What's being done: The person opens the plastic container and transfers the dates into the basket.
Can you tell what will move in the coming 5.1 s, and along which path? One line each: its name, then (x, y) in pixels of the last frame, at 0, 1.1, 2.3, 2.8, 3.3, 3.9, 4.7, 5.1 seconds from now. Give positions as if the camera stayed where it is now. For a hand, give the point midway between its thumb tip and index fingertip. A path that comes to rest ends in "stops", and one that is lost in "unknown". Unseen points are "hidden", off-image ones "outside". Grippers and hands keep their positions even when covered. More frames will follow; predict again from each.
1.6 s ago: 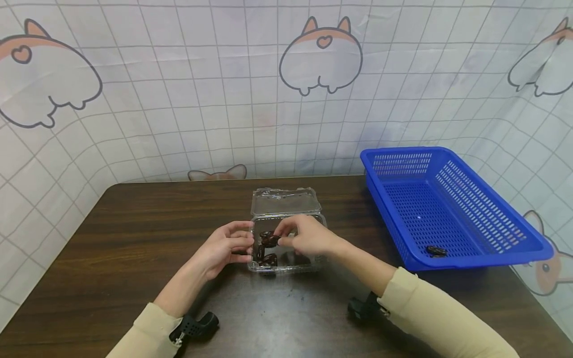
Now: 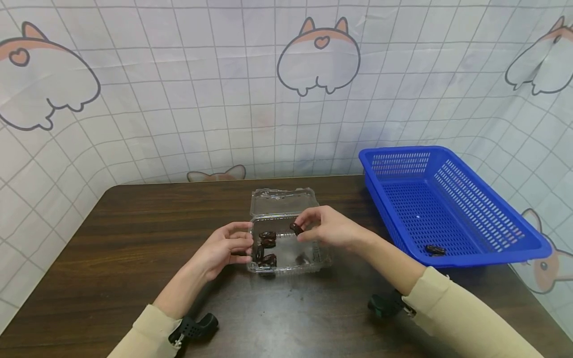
dark brown date: (296, 229) (336, 206) (387, 197) (402, 201) (413, 212) hidden hidden hidden
right hand: (295, 231) (331, 211) (384, 197) (400, 201) (410, 211) (412, 217) (375, 205) (339, 207)

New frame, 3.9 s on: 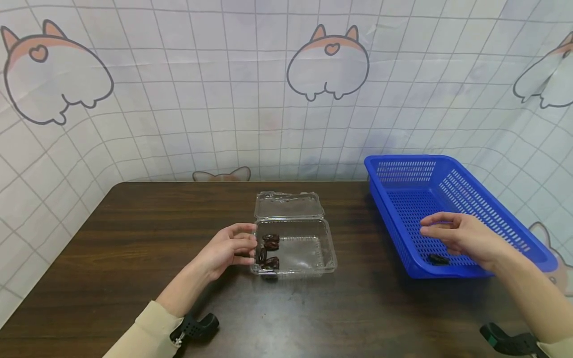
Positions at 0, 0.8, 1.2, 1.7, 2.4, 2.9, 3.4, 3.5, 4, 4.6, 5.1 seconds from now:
right hand: (417, 224) (380, 211) (344, 212) (306, 226) (281, 232) (278, 233) (275, 236) (274, 236) (269, 237) stops

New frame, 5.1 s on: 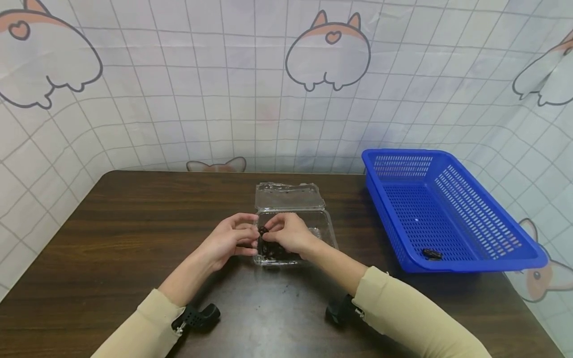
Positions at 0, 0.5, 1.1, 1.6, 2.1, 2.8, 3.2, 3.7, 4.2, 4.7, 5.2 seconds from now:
dark brown date: (263, 233) (263, 233) (274, 232) (283, 230) (300, 218) (362, 197) (395, 204) (416, 223) hidden hidden hidden
right hand: (265, 231) (264, 232) (273, 232) (281, 227) (299, 213) (357, 192) (391, 199) (409, 216) (409, 220) (373, 210) (321, 219)

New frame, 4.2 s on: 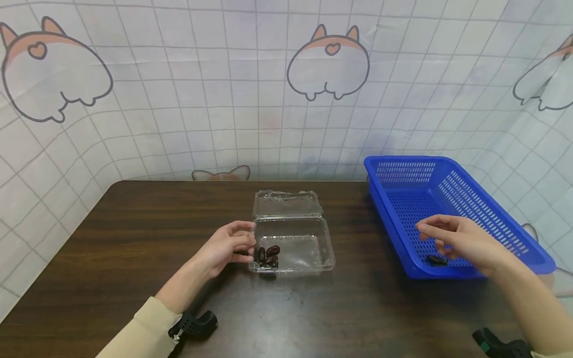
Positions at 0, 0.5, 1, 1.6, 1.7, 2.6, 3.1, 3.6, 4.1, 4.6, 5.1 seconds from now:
dark brown date: (273, 250) (273, 250) (273, 250) (273, 250) (273, 250) (273, 251) (274, 250) (275, 234) (281, 231) (292, 223) (303, 219)
right hand: (412, 225) (376, 215) (324, 225) (282, 242) (279, 245) (272, 249) (274, 248) (275, 234) (279, 228) (290, 219) (302, 215)

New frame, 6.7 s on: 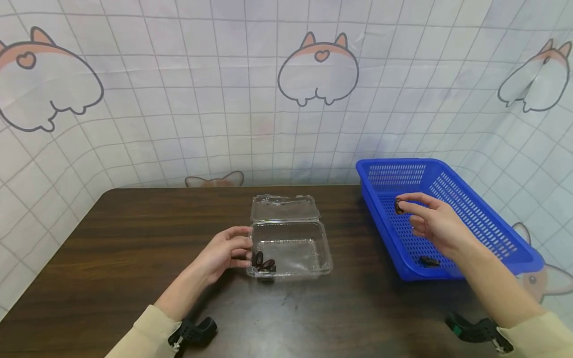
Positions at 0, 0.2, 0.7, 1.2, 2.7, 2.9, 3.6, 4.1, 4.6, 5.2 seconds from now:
dark brown date: (399, 206) (410, 211) (417, 226) (418, 235) hidden hidden hidden hidden hidden hidden
right hand: (394, 200) (403, 206) (410, 221) (410, 227) (310, 229) (296, 237) (271, 253) (266, 258) (268, 260) (278, 260)

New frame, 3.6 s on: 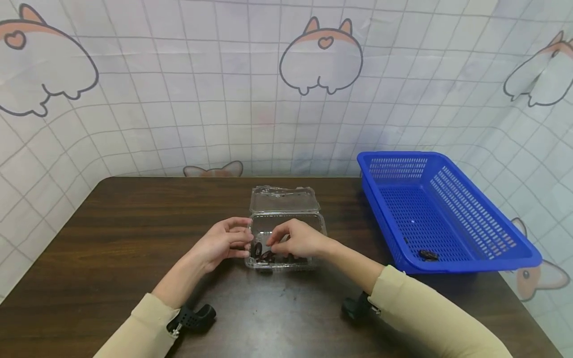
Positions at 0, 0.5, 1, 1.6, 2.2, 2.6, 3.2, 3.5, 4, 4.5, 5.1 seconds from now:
dark brown date: (267, 256) (265, 256) (266, 256) (276, 255) (289, 236) (297, 222) (314, 207) (326, 201) (368, 197) (402, 203) (416, 218)
right hand: (270, 245) (265, 251) (267, 253) (277, 253) (287, 234) (294, 220) (311, 203) (323, 199) (364, 193) (396, 200) (408, 215)

